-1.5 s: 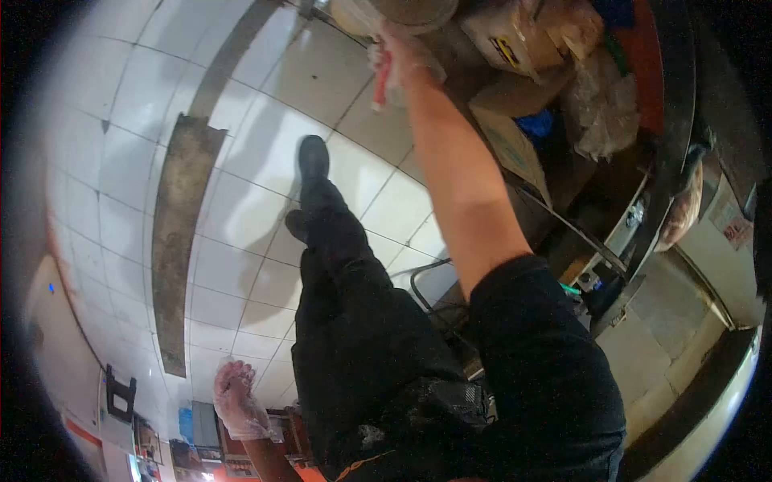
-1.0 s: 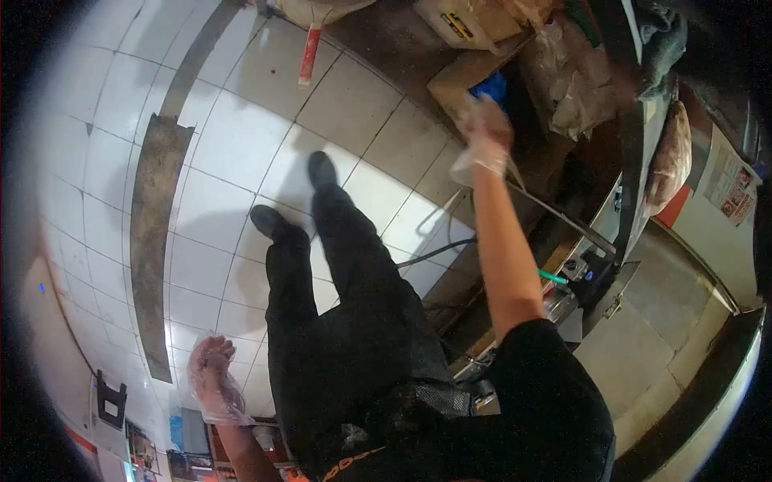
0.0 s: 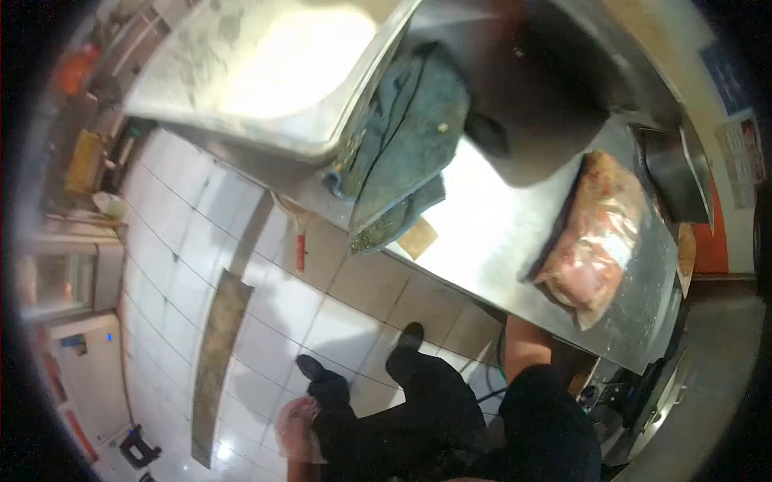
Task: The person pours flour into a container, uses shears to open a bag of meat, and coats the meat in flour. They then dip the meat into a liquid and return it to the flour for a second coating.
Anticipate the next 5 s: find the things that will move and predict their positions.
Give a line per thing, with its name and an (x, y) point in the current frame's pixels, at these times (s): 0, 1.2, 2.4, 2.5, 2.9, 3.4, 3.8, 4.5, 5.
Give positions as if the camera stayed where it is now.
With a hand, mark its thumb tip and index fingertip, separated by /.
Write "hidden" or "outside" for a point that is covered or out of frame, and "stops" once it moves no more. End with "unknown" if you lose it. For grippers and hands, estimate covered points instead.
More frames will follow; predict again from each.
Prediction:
clear plastic flour bag: hidden (549, 434) (616, 250) (585, 250) (597, 213) (617, 249) (510, 171) outside outside
right hand: (527, 248)/(526, 248) (557, 462)/(549, 462) (659, 288)/(706, 230) (640, 252)/(648, 223) (667, 212)/(661, 204) (618, 446)/(620, 426) outside outside outside

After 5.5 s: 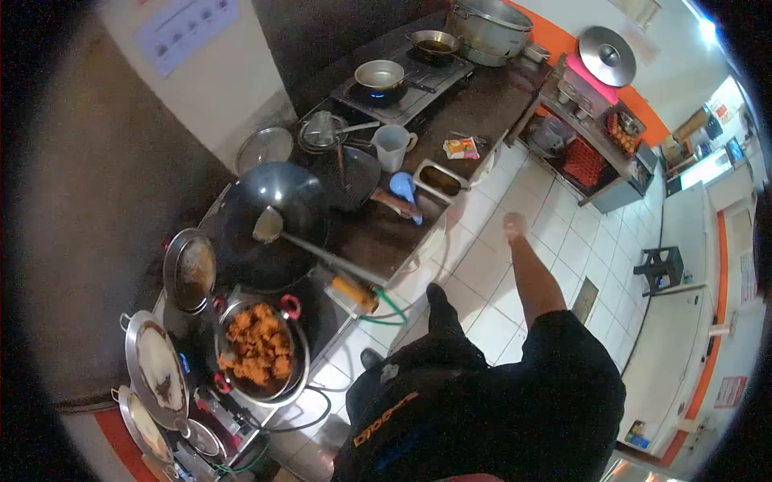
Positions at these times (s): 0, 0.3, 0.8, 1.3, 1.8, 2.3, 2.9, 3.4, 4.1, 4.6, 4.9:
clear plastic flour bag: (357, 449) (377, 413) (428, 402) (436, 403) (450, 410) (451, 411) (441, 418) outside outside outside outside
black-handled kitchen shears: (473, 137) (473, 137) (473, 137) (473, 137) (473, 137) (469, 145) hidden hidden (272, 442) (239, 434) (244, 405)
left hand: (332, 427)/(321, 421) (360, 406)/(348, 408) (409, 415)/(399, 423) (432, 423)/(425, 429) (449, 432)/(438, 438) (451, 431)/(435, 437) (438, 448)/(445, 449) outside outside outside outside
right hand: (502, 217)/(504, 217) (489, 144)/(487, 146) (479, 138)/(477, 139) (428, 115)/(424, 119) (421, 121)/(422, 120) (484, 148)/(481, 143) (496, 184)/(497, 187) (443, 343)/(448, 346) (274, 452)/(275, 445) (252, 451)/(249, 441) (260, 425)/(260, 417)

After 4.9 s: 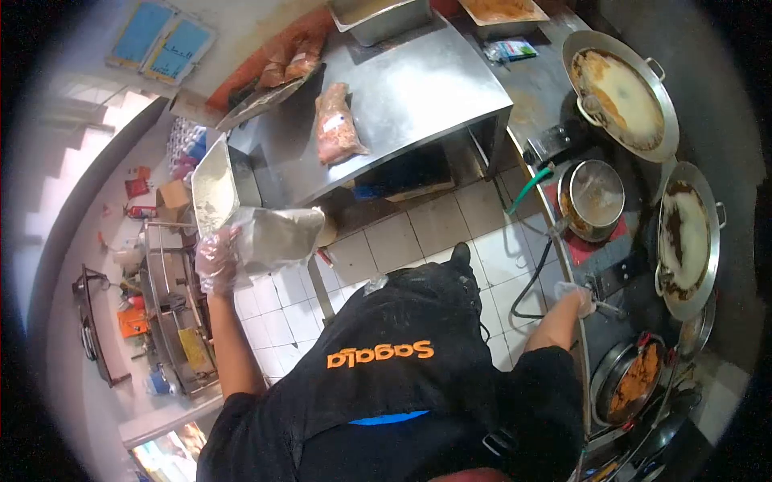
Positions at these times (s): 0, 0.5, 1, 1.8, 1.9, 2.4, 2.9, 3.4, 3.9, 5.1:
clear plastic flour bag: (277, 237) (298, 182) (279, 164) (253, 157) (255, 156) (255, 151) (257, 149) (255, 146) (262, 151) (208, 220)
black-handled kitchen shears: (603, 306) (603, 309) (533, 257) (282, 121) (281, 121) (278, 117) (274, 136) (403, 94) stops
left hand: (225, 240)/(232, 231) (245, 173)/(253, 164) (257, 159)/(258, 160) (255, 134)/(255, 133) (258, 131)/(257, 130) (260, 127)/(258, 127) (252, 125)/(251, 125) (244, 144)/(241, 137) (245, 157)/(242, 152) (191, 200)/(196, 199)
right hand: (570, 291)/(576, 298) (577, 298)/(575, 301) (531, 289)/(527, 284) (296, 112)/(284, 113) (297, 111)/(284, 114) (288, 110)/(278, 112) (281, 129)/(277, 127) (408, 107)/(412, 95) (412, 94)/(418, 84) (208, 205)/(211, 221)

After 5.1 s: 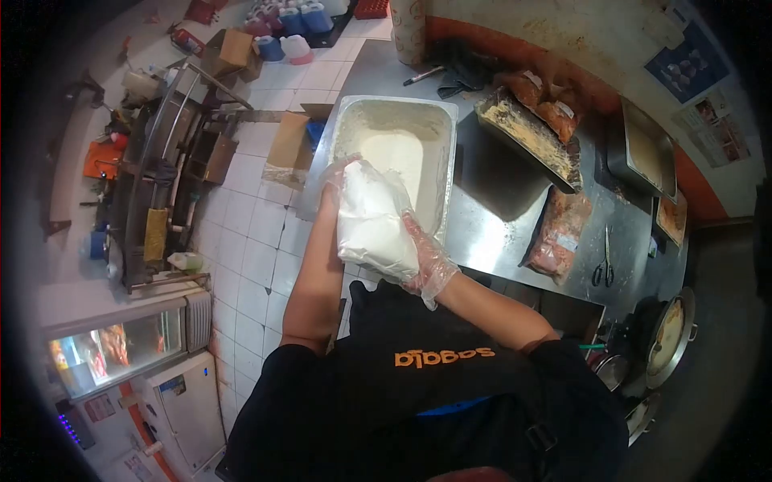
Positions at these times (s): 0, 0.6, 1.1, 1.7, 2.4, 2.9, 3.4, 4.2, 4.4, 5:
clear plastic flour bag: (375, 223) (373, 210) (369, 194) (368, 155) (367, 134) (367, 124) (373, 125) (366, 121) (370, 115) (407, 110)
left hand: (352, 154)/(362, 162) (328, 178)/(357, 158) (332, 185)/(344, 165) (324, 132)/(332, 127) (329, 107)/(334, 106) (324, 89)/(330, 90) (338, 83)/(343, 83) (352, 106)/(351, 84) (354, 151)/(354, 117) (371, 143)/(368, 140)
right hand: (403, 215)/(376, 224) (399, 191)/(367, 193) (382, 170)/(357, 177) (360, 191)/(386, 141) (387, 137)/(393, 117) (386, 115)/(389, 104) (396, 109)/(392, 92) (370, 91)/(368, 81) (387, 79)/(385, 70) (412, 60)/(417, 52)

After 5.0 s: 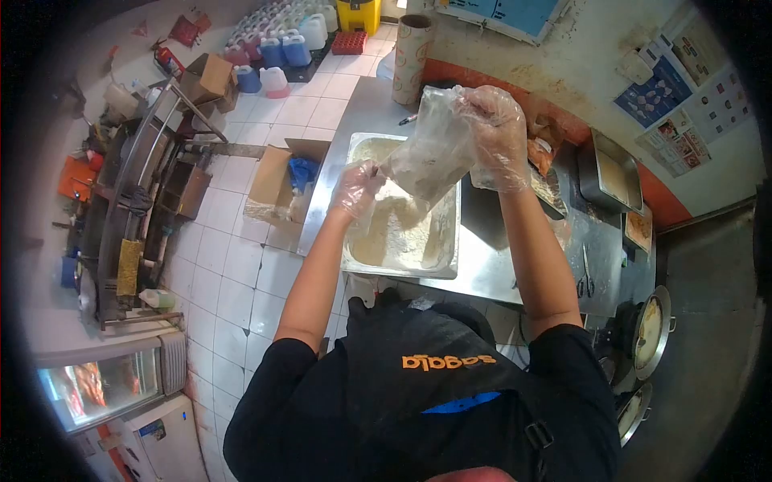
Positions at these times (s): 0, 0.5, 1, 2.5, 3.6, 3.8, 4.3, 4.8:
clear plastic flour bag: (432, 151) (435, 154) (431, 152) (437, 145) (458, 169) (462, 175) (297, 137) (286, 170)
left hand: (384, 180)/(379, 177) (359, 157)/(357, 154) (361, 155)/(357, 153) (362, 154)/(361, 152) (370, 160)/(368, 157) (378, 155)/(371, 154) (246, 125)/(247, 128) (259, 177)/(262, 181)
right hand: (459, 108)/(462, 101) (499, 139)/(500, 136) (497, 140)/(498, 136) (512, 136)/(511, 126) (531, 178)/(535, 168) (533, 192)/(537, 179) (474, 267)/(482, 253) (472, 302)/(485, 291)

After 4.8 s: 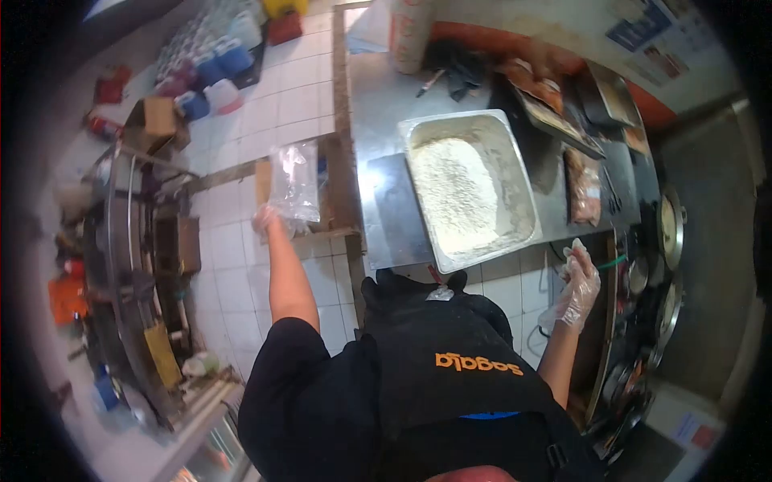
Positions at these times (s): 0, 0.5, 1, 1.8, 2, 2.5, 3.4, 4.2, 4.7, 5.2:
black-handled kitchen shears: (612, 193) (612, 193) (612, 193) (612, 193) (612, 193) (612, 193) (612, 193) (612, 193) (612, 193) (597, 199)
steel pan of flour: (469, 189) (469, 188) (529, 232) (666, 206) (649, 185) (601, 170) (644, 170) stops
labelled plastic bag of raw meat: (583, 187) (583, 187) (583, 187) (583, 187) (583, 187) (583, 179) (583, 199) (620, 185) (616, 186) (615, 203)
left hand: (268, 201)/(272, 204) (349, 144)/(353, 149) (458, 229)/(458, 221) (632, 209)/(632, 204) (631, 207)/(626, 200) (610, 172)/(599, 166) (598, 161)/(597, 162) (645, 177)/(642, 163) (633, 190)/(640, 180) (633, 206)/(641, 197)
right hand: (573, 260)/(577, 245) (497, 238)/(493, 241) (586, 256)/(579, 244) (692, 214)/(691, 208) (673, 186)/(671, 179) (641, 163)/(640, 160) (600, 193)/(592, 187) (634, 187)/(629, 185) (612, 213)/(613, 207) (602, 218)/(601, 219)

